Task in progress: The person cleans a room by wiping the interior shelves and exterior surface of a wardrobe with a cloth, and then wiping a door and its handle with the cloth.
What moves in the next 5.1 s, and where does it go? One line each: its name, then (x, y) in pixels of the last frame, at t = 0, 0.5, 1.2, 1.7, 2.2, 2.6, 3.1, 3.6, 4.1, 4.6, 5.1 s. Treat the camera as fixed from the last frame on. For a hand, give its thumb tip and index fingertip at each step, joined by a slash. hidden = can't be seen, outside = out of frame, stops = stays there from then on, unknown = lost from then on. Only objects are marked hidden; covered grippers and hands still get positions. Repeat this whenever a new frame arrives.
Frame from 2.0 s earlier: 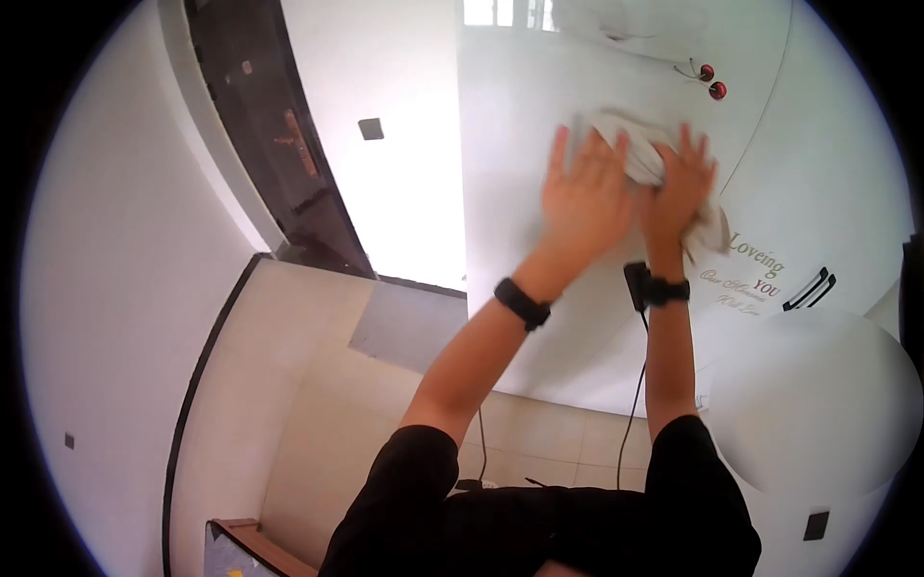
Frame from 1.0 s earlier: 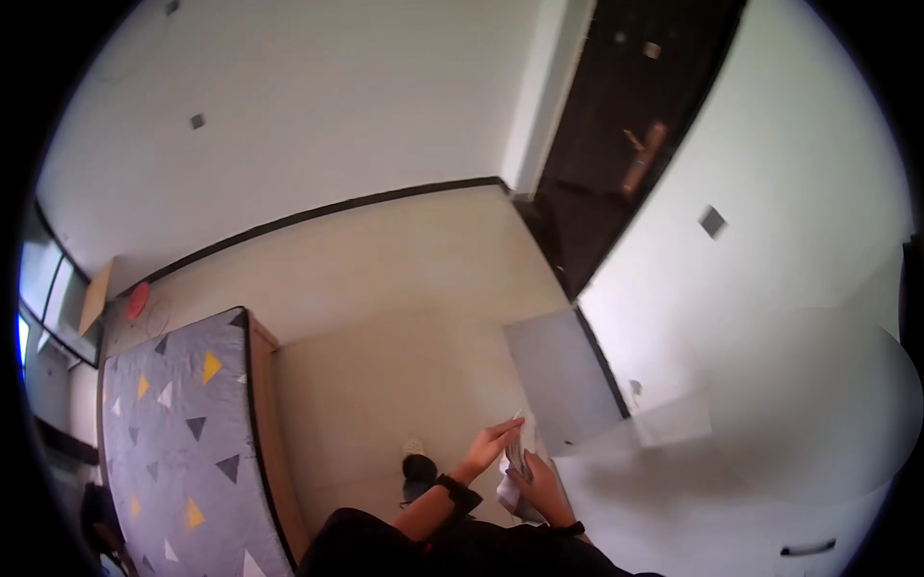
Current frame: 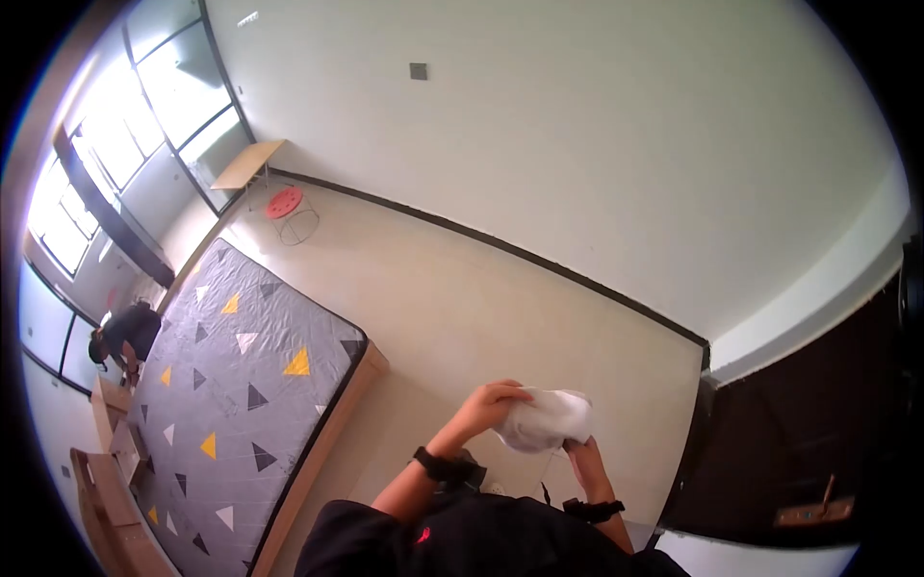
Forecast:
white cloth towel: (546, 420) (510, 239) (455, 143) (421, 59) (427, 92) (437, 98) (428, 125) (485, 159) (562, 168) (668, 244) (779, 329)
left hand: (498, 401)/(520, 397) (497, 225)/(506, 223) (439, 135)/(442, 135) (423, 65)/(423, 58) (432, 100)/(431, 94) (430, 109)/(433, 103) (437, 130)/(437, 135) (494, 133)/(509, 138) (581, 155)/(593, 161) (680, 232)/(686, 241) (780, 304)/(790, 309)
right hand: (570, 425)/(567, 408) (534, 236)/(530, 236) (468, 139)/(459, 135) (423, 64)/(418, 56) (422, 92)/(423, 89) (427, 104)/(431, 100) (436, 109)/(440, 110) (517, 170)/(520, 180) (558, 173)/(561, 187) (661, 248)/(652, 257) (771, 349)/(771, 366)

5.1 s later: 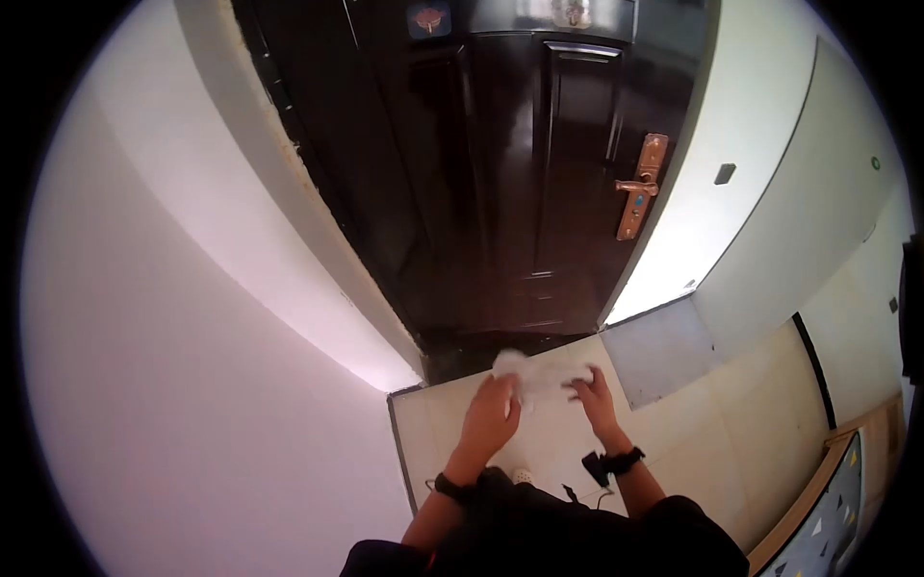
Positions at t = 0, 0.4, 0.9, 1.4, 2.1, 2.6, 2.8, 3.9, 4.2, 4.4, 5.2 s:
white cloth towel: (540, 376) (514, 136) (528, 96) (530, 189) (525, 64) (534, 127) (536, 167) (528, 128) (529, 147) (529, 149) (540, 219)
left hand: (512, 396)/(513, 372) (516, 169)/(499, 138) (522, 124)/(502, 102) (511, 196)/(508, 186) (509, 76)/(512, 55) (525, 141)/(525, 136) (524, 180)/(526, 169) (524, 147)/(504, 119) (522, 167)/(506, 139) (524, 168)/(506, 142) (536, 241)/(533, 213)
right hand: (572, 379)/(579, 363) (516, 155)/(546, 131) (523, 109)/(543, 82) (528, 199)/(531, 185) (535, 79)/(546, 52) (542, 136)/(548, 118) (540, 176)/(546, 164) (526, 138)/(539, 112) (530, 157)/(548, 131) (531, 157)/(549, 132) (547, 238)/(550, 210)

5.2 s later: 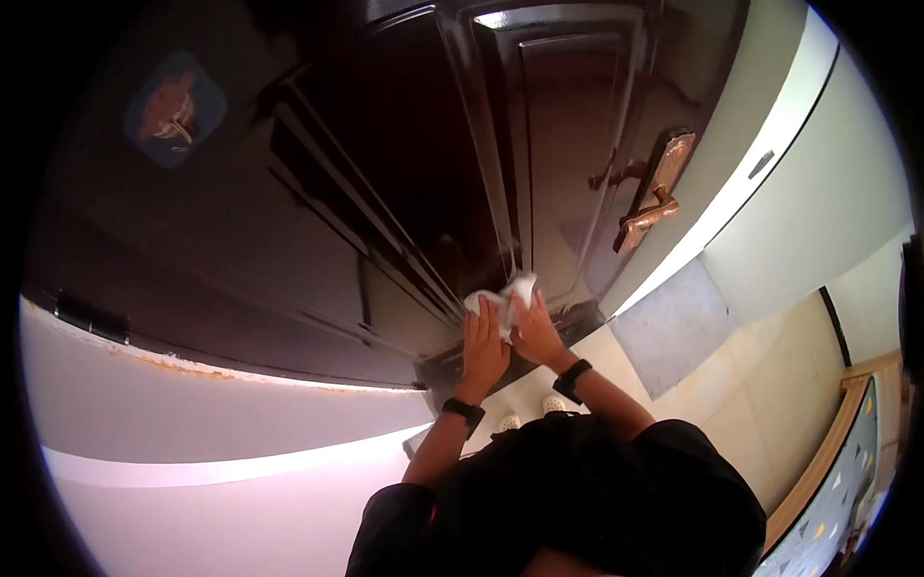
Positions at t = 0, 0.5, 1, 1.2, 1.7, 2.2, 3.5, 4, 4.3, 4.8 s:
white cloth towel: (502, 303) (552, 139) (519, 329) (518, 365) (484, 348) (439, 378) (237, 235) (275, 95) (322, 102) (356, 124)
left hand: (502, 335)/(491, 300) (537, 233)/(530, 182) (528, 401)/(513, 358) (497, 376)/(472, 340) (451, 375)/(448, 365) (405, 381)/(393, 346) (186, 177)/(155, 145) (214, 119)/(205, 60) (248, 104)/(239, 43) (346, 133)/(324, 105)
right hand: (517, 326)/(515, 288) (544, 169)/(569, 124) (551, 315)/(540, 299) (523, 310)/(509, 304) (507, 311)/(482, 302) (533, 352)/(511, 340) (330, 230)/(281, 137) unknown

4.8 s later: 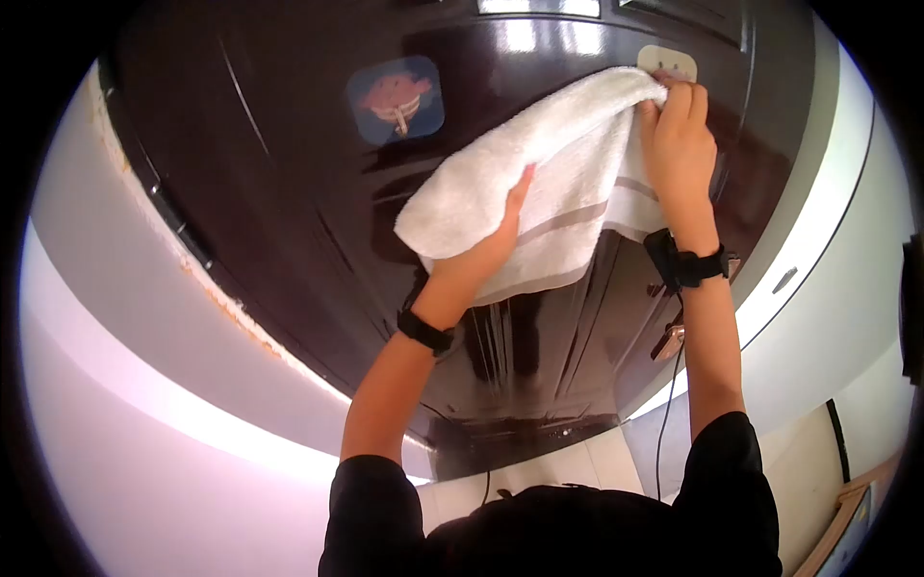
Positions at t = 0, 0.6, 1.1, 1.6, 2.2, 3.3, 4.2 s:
white cloth towel: (541, 180) (554, 173) (540, 153) (589, 198) (611, 198) (583, 209) (543, 163)
left hand: (535, 183)/(522, 156) (521, 180)/(516, 143) (537, 190)/(551, 145) (562, 224)/(578, 195) (571, 246)/(589, 224) (504, 253)/(505, 239) (406, 125)/(407, 81)
right hand: (640, 92)/(667, 77) (681, 90)/(694, 74) (697, 75)/(700, 52) (690, 124)/(703, 89) (720, 73)/(708, 61) (713, 166)/(717, 157) (680, 127)/(683, 113)

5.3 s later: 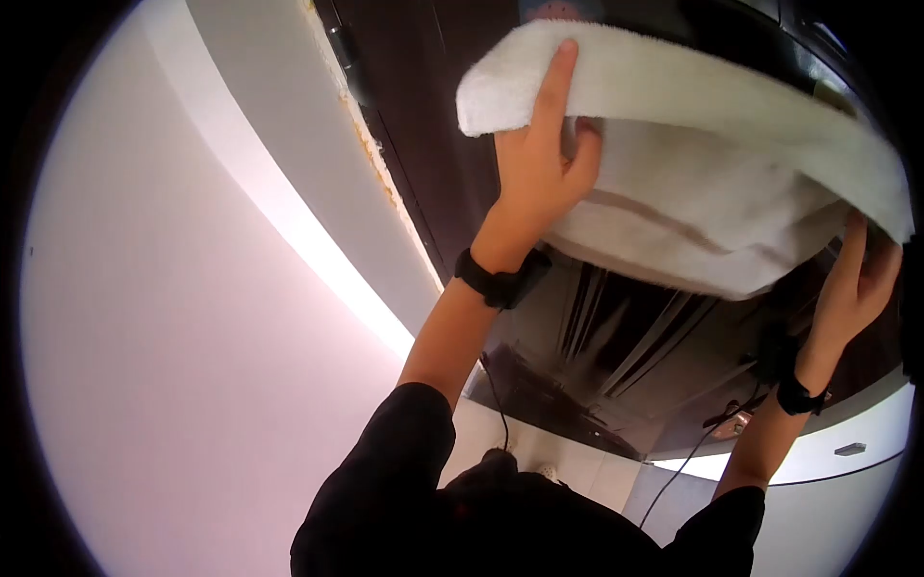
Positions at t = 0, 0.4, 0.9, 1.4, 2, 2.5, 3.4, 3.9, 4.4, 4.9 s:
white cloth towel: (690, 156) (672, 244) (522, 210) (482, 235) (523, 252) (532, 300) (577, 213) (602, 156) (588, 160) (630, 209)
left hand: (584, 109)/(573, 37) (615, 216)/(619, 176) (516, 220)/(522, 193) (484, 262)/(483, 231) (501, 263)/(505, 234) (517, 318)/(520, 290) (563, 152)/(512, 86) (611, 53)/(618, 34) (611, 57)/(621, 40) (614, 148)/(551, 81)
right hand: (863, 207)/(876, 190) (703, 238)/(731, 192) (510, 189)/(520, 154) (495, 205)/(507, 171) (550, 246)/(571, 223) (541, 297)/(553, 288) (590, 298)/(638, 283) (565, 310)/(612, 274) (528, 298)/(534, 285) (666, 288)/(679, 262)

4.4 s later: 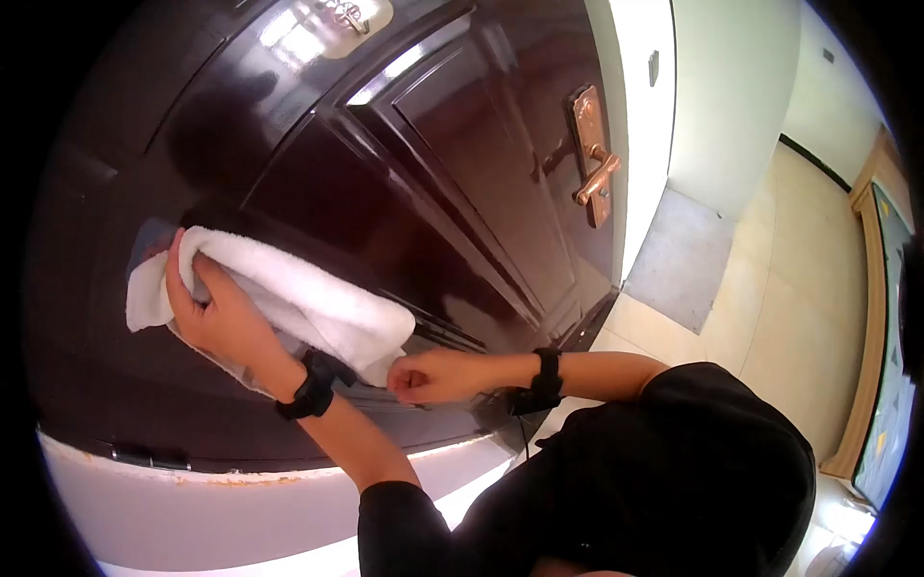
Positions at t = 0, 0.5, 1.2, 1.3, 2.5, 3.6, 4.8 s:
white cloth towel: (282, 303) (329, 283) (447, 288) (479, 263) (592, 181) (603, 142) (737, 144)
dark brown door with copper handle: (375, 245) (375, 245) (375, 245) (375, 245) (375, 245) (478, 217) (609, 291)
left hand: (195, 246)/(186, 227) (268, 281)/(201, 311) (377, 319)/(322, 330) (428, 302)/(374, 299) (599, 190)/(578, 187) (614, 158)/(601, 165) (734, 133)/(760, 148)
right hand: (404, 398)/(395, 387) (415, 266)/(400, 241) (533, 220)/(519, 200) (562, 186)/(551, 172) (601, 147)/(607, 151) (591, 110)/(586, 107) (723, 154)/(714, 147)

